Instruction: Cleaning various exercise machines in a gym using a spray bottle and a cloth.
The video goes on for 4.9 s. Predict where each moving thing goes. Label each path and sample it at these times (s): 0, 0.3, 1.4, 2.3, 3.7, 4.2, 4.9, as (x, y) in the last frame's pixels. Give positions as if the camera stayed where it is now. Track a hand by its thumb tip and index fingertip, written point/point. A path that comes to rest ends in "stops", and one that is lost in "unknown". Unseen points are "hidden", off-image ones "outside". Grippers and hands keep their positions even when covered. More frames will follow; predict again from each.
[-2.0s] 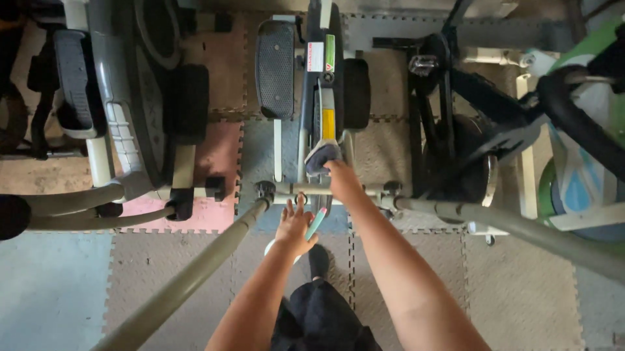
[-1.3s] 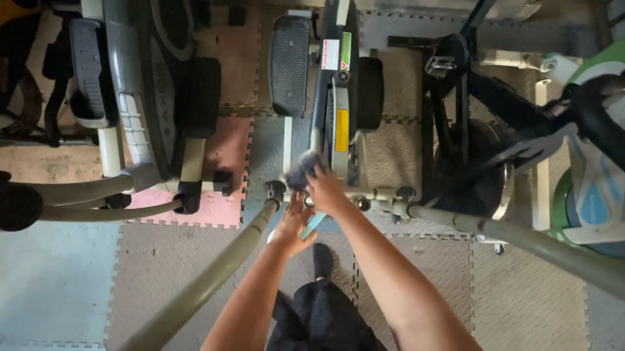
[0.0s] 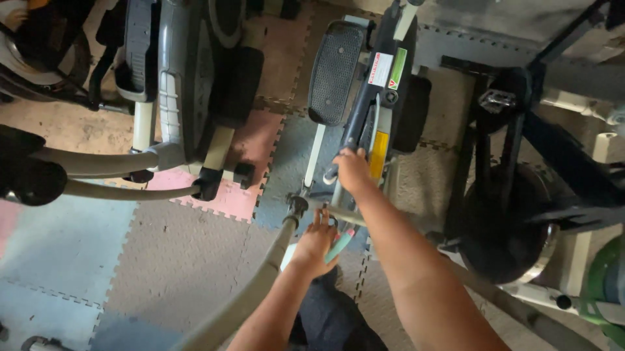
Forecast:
white spray bottle with blue and pink trigger head: (320, 253) (311, 259) (314, 274) (307, 264) (253, 313) outside outside
gray-blue and beige cloth: (334, 171) (336, 180) (340, 204) (376, 213) (312, 232) (252, 261) (327, 193)
left hand: (334, 256)/(333, 235) (328, 264)/(331, 240) (324, 276)/(328, 251) (318, 268)/(323, 242) (267, 312)/(267, 286) outside outside
right hand: (340, 165)/(334, 164) (329, 204)/(322, 187) (364, 230)/(345, 216) (353, 218)/(367, 209) (331, 229)/(322, 215) (297, 308)/(275, 285) (326, 203)/(313, 184)

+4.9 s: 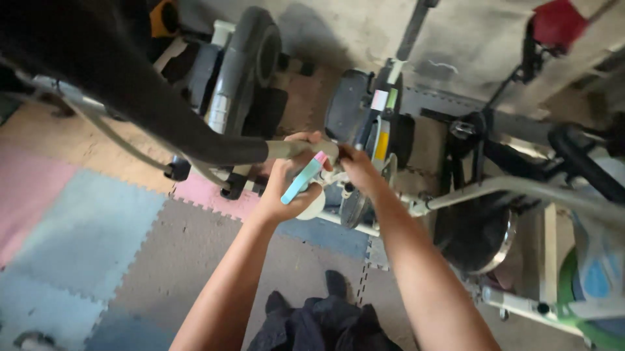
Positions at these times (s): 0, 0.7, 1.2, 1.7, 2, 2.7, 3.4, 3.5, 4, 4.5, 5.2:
white spray bottle with blue and pink trigger head: (305, 188) (310, 185) (306, 189) (292, 200) (259, 208) (227, 197) (233, 198) (232, 197) (235, 188) (237, 191) (248, 192)
gray-blue and beige cloth: (342, 156) (321, 175) (322, 172) (338, 164) (328, 143) (297, 131) (327, 147) (321, 140) (274, 131) (315, 115) (303, 149)
left hand: (315, 188)/(326, 171) (317, 179)/(324, 157) (318, 183)/(322, 164) (310, 198)/(317, 162) (271, 203)/(288, 184) (243, 191)/(252, 176) (248, 189)/(258, 173) (246, 186)/(258, 173) (256, 181)/(256, 161) (249, 175)/(258, 159) (255, 178)/(259, 155)
right hand: (341, 161)/(333, 151) (324, 173)/(320, 166) (331, 161)/(322, 154) (345, 154)/(337, 145) (330, 156)/(330, 146) (311, 161)/(308, 121) (329, 155)/(330, 155) (312, 156)/(314, 151) (289, 158)/(271, 120) (336, 137)/(327, 119) (318, 150)/(301, 136)

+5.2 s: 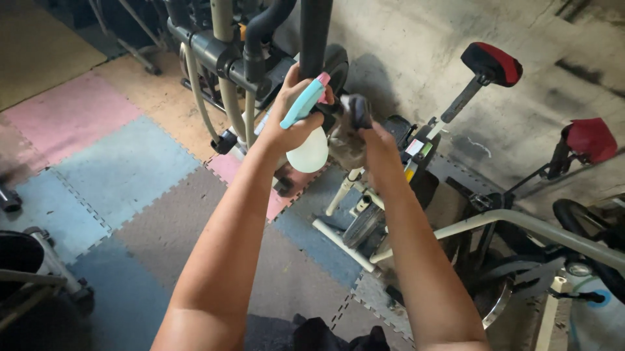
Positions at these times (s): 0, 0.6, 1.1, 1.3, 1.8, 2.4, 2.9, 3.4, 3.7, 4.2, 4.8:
white spray bottle with blue and pink trigger head: (306, 125) (285, 131) (252, 142) (250, 146) (240, 140) (259, 134) (281, 138) (279, 137) (281, 135) (272, 125) (256, 128)
gray-blue and beige cloth: (350, 127) outside (304, 1) (326, 70) (375, 111) (352, 114) (383, 148) (387, 155) (370, 143) (345, 46) (342, 111)
left hand: (315, 117)/(325, 100) (300, 126)/(311, 114) (269, 141)/(276, 131) (263, 144)/(276, 132) (252, 138)/(264, 128) (269, 134)/(290, 111) (287, 136)/(301, 124) (288, 137)/(302, 127) (292, 138)/(303, 132) (279, 125)/(295, 122) (263, 131)/(278, 126)
right hand: (361, 130)/(351, 118) (321, 20)/outside (305, 54)/(285, 4) (312, 113)/(304, 80) (378, 121)/(374, 106) (361, 132)/(359, 111) (383, 158)/(386, 152) (382, 154)/(383, 148) (354, 145)/(358, 125) (316, 89)/(336, 58) (318, 131)/(333, 120)

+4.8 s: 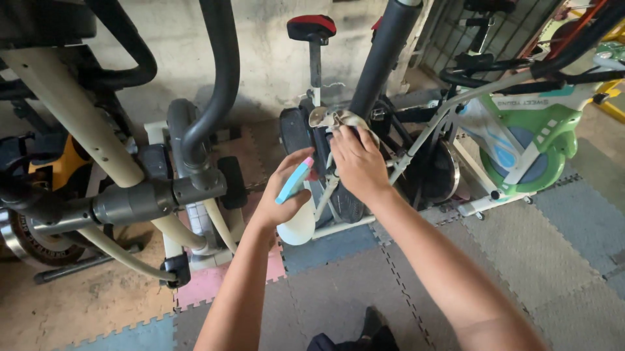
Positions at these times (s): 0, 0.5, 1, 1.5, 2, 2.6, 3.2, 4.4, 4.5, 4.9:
white spray bottle with blue and pink trigger head: (295, 200) (304, 192) (323, 178) (344, 175) (342, 177) (345, 181) (346, 176) (345, 166) stops
gray-blue and beige cloth: (340, 123) (360, 77) (342, 138) (360, 160) (348, 203) (332, 190) (333, 209) hidden hidden hidden
left hand: (303, 196)/(313, 179) (313, 187)/(323, 159) (331, 174)/(335, 159) (347, 164)/(347, 143) (346, 174)/(343, 147) (351, 181)/(348, 156) (351, 176)/(350, 164) (352, 164)/(353, 155) (354, 164)/(355, 154) (347, 170)/(349, 158)
right hand: (337, 153)/(336, 136) (336, 114)/(341, 99) (360, 159)/(352, 146) (379, 158)/(365, 149) (358, 191)/(347, 192) (328, 183)/(318, 183) (328, 197)/(321, 196) (327, 177)/(324, 180) (324, 182)/(320, 184) (324, 188)/(314, 185)

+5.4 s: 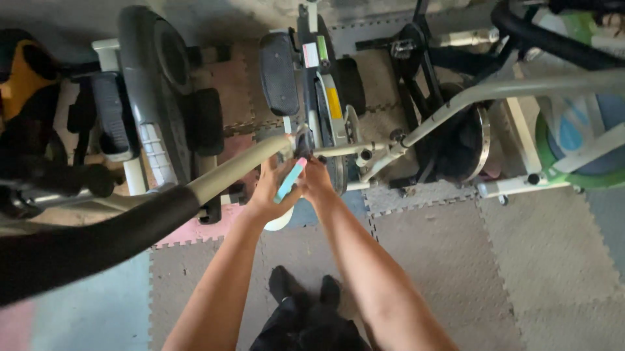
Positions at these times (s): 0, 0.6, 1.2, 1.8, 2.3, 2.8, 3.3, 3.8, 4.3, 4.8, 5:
white spray bottle with blue and pink trigger head: (284, 192) (274, 217) (243, 224) (186, 248) (187, 260) (199, 245) (230, 240) (247, 257) (262, 250) (264, 242) (258, 246)
gray-blue and beige cloth: (304, 143) (301, 120) (221, 129) (279, 159) (296, 182) (313, 130) (334, 139) (333, 122) (320, 105) (321, 112) (311, 129)
left hand: (300, 190)/(300, 167) (288, 208)/(292, 183) (251, 208)/(233, 175) (194, 234)/(189, 205) (208, 264)/(225, 240) (222, 248)/(227, 228) (247, 240)/(261, 226) (260, 259)/(280, 236) (271, 245)/(277, 220) (279, 234)/(286, 218) (273, 244)/(283, 227)
right hand: (299, 159)/(296, 155) (312, 138)/(303, 132) (278, 164)/(253, 134) (294, 177)/(282, 135) (314, 197)/(312, 164) (303, 154)/(311, 111) (333, 151)/(325, 120) (333, 132)/(320, 107) (331, 123)/(325, 99) (319, 145)/(313, 117) (320, 164)/(308, 132)

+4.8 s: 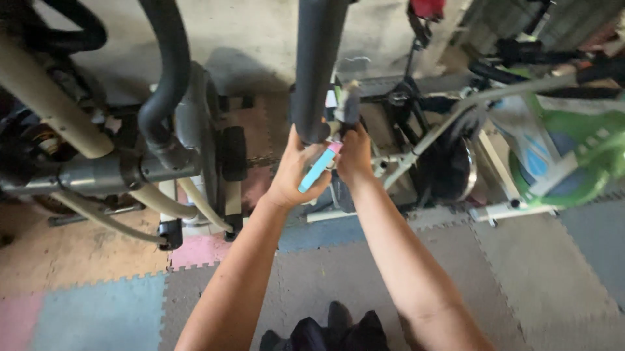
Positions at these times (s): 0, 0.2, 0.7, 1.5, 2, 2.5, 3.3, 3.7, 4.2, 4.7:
white spray bottle with blue and pink trigger head: (317, 173) (315, 172) (291, 202) (255, 283) (307, 257) (360, 246) (350, 202) (350, 198) stops
gray-blue and beige cloth: (347, 109) (343, 113) (341, 179) (277, 238) (333, 219) (380, 223) (363, 178) (363, 194) (361, 184) (358, 198)
left hand: (327, 170)/(337, 151) (325, 173)/(336, 153) (303, 201)/(315, 184) (269, 277)/(271, 261) (319, 258)/(320, 241) (370, 243)/(367, 229) (356, 201)/(352, 188) (354, 197)/(354, 186) stops
right hand: (344, 133)/(340, 114) (348, 139)/(341, 115) (355, 198)/(346, 184) (289, 250)/(284, 247) (340, 231)/(341, 221) (396, 222)/(386, 221) (364, 184)/(367, 176) (363, 209)/(359, 197) (361, 179)/(360, 176) (361, 216)/(358, 210)

